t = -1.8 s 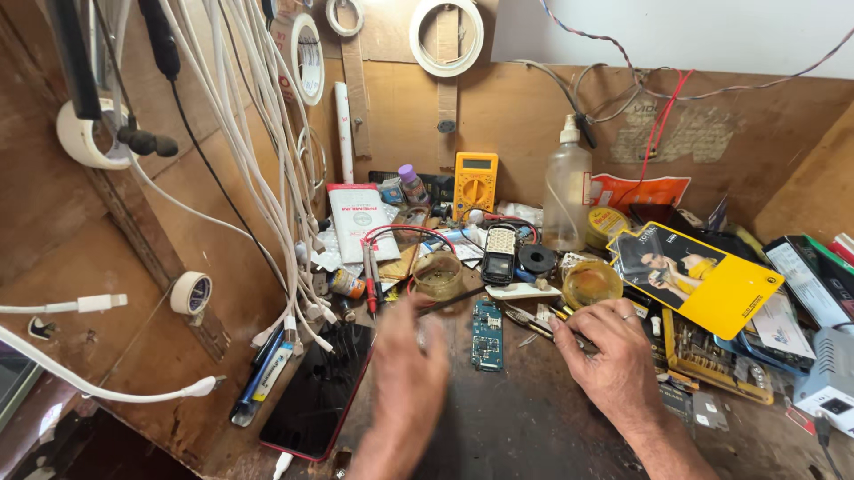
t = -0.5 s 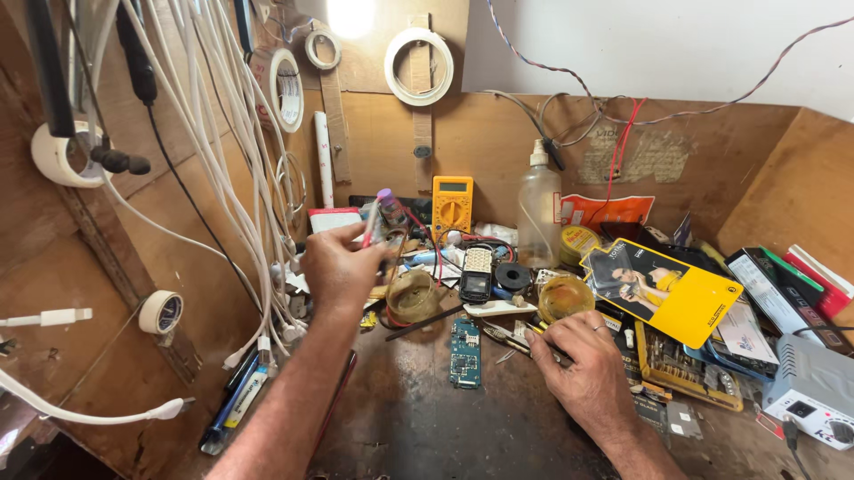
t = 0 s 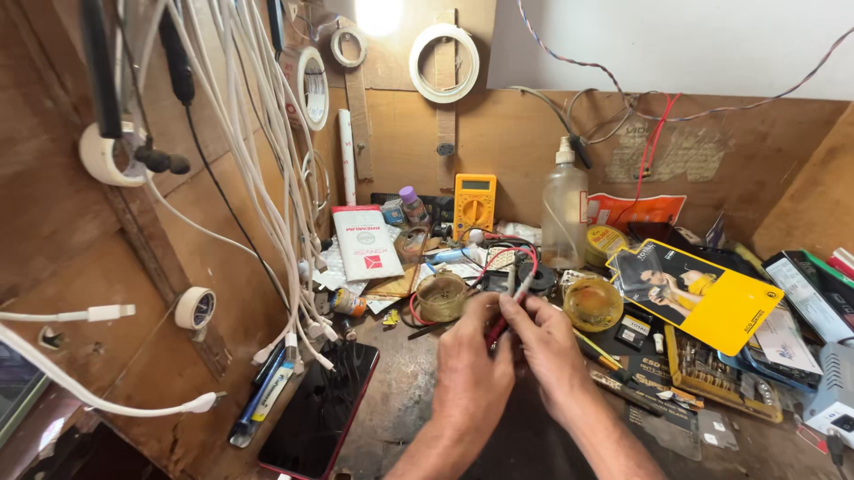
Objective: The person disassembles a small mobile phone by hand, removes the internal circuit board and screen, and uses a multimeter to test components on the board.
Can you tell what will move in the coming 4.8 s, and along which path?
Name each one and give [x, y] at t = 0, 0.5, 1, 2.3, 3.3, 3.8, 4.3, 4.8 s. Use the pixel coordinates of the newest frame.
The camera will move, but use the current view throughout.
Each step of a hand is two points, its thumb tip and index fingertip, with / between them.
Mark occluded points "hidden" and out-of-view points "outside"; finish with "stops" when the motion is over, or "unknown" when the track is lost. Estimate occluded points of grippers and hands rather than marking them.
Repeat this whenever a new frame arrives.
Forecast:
red multimeter probe: [504, 317] [537, 289] [542, 291] [529, 304] [519, 299] [517, 301] [538, 268] [538, 284]
black multimeter probe: [506, 304] [527, 289] [533, 291] [520, 302] [511, 297] [509, 297] [530, 267] [531, 282]
small glass bowl with greenish residue: [440, 296] [439, 290] [406, 319] [386, 316] stops
left hand: [504, 330]/[492, 294] [451, 310]/[432, 268] [396, 339]/[412, 322] [441, 253]/[443, 247] [468, 220]/[468, 217] [469, 210]/[460, 217] [479, 221]/[472, 213] [503, 245]/[506, 255]
right hand: [509, 299]/[494, 309] [524, 302]/[510, 313] [528, 301]/[519, 315] [504, 309]/[511, 310] [501, 305]/[511, 297] [496, 303]/[507, 306] [519, 296]/[527, 304] [519, 296]/[528, 294]

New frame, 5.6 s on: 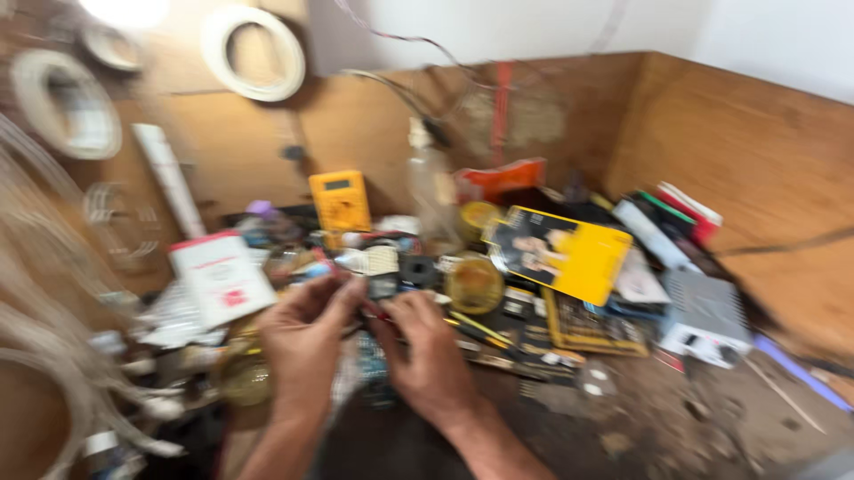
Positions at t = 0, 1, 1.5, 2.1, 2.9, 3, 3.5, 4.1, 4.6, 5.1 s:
red multimeter probe: [375, 309] [408, 286] [359, 326] [319, 341] [333, 344] [336, 345] [339, 341] [392, 303] [414, 310] [413, 311]
black multimeter probe: [363, 307] [302, 312] [353, 331] [305, 345] [319, 349] [322, 348] [322, 342] [300, 345] [299, 334] [281, 342]
left hand: [352, 286]/[350, 275] [304, 306]/[309, 303] [368, 342]/[359, 323] [319, 338]/[313, 333] [326, 337]/[323, 338] [328, 338]/[324, 336] [332, 337]/[331, 333] [304, 331]/[306, 324] [309, 337]/[308, 343] [290, 345]/[292, 333]
right hand: [373, 322]/[376, 310] [399, 298]/[396, 308] [377, 357]/[373, 339] [462, 319]/[471, 304] [699, 343]/[705, 319] [714, 343]/[711, 328] [500, 351]/[504, 325] [393, 332]/[390, 320] [400, 332]/[400, 333] [397, 333]/[398, 331]

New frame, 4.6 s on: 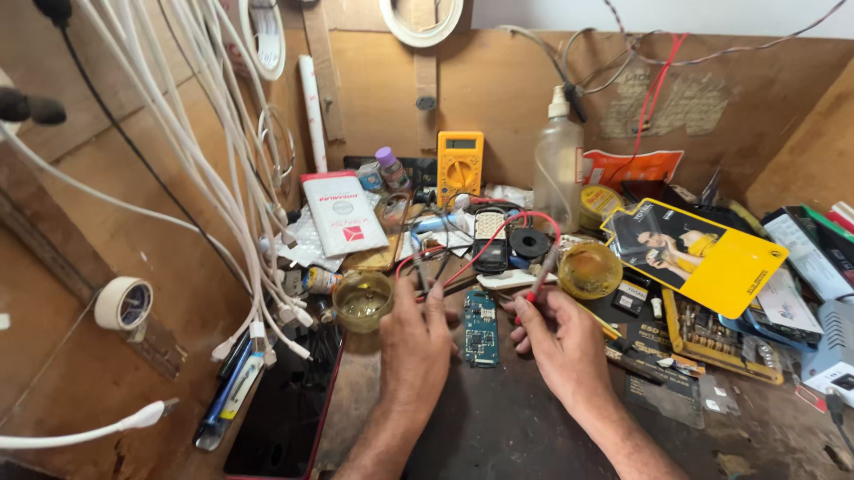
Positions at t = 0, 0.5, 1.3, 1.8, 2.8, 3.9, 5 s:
red multimeter probe: [535, 288] [535, 288] [531, 311] [520, 314] [522, 315] [500, 296] [516, 307]
black multimeter probe: [427, 284] [415, 287] [416, 298] [434, 302] [423, 304] [413, 298] [417, 300]
blue phone circuit board: [480, 329] [482, 335] [472, 342] [472, 342] [472, 342] [472, 342] [462, 338]
left hand: [438, 288]/[432, 295] [424, 291]/[424, 281] [434, 307]/[425, 295] [454, 307]/[441, 301] [441, 307]/[432, 302] [430, 301]/[423, 295] [433, 302]/[426, 299]
right hand: [519, 306]/[515, 307] [517, 306]/[515, 305] [514, 319]/[513, 314] [506, 321]/[504, 315] [504, 323]/[503, 320] [478, 307]/[479, 300] [497, 311]/[495, 306]

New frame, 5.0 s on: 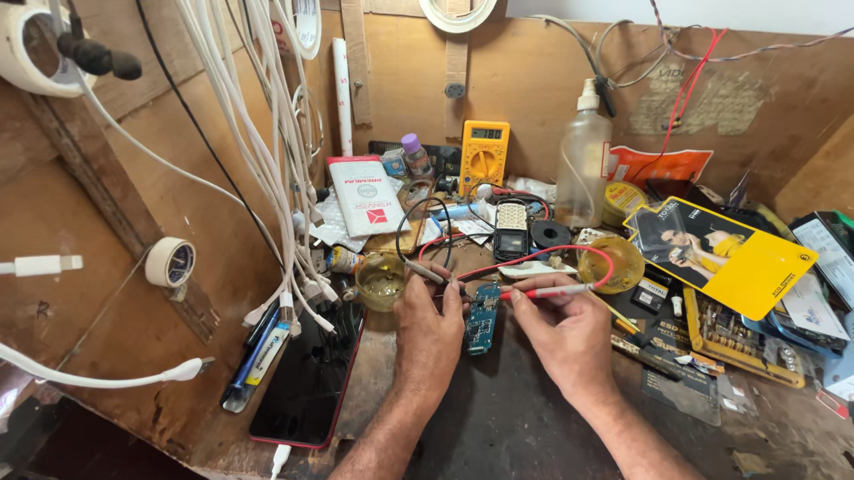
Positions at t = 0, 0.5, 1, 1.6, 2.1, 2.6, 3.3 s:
red multimeter probe: [538, 292] [529, 285] [516, 264] [464, 278] [445, 276] [452, 262] [456, 269]
black multimeter probe: [439, 280] [437, 279] [485, 265] [564, 260] [543, 263] [552, 276] [545, 278]
blue phone circuit board: [482, 319] [486, 322] [486, 322] [486, 322] [501, 323] stops
left hand: [455, 283]/[448, 279] [455, 280]/[448, 276] [481, 275]/[485, 261] [458, 251]/[464, 255] [463, 289]/[463, 292] [475, 271]/[467, 263] [475, 281]/[471, 271]
right hand: [518, 295]/[517, 290] [516, 291]/[512, 286] [533, 275]/[527, 270] [564, 262]/[546, 271] [531, 278]/[527, 294] [525, 289]/[520, 279] [519, 291]/[517, 284]

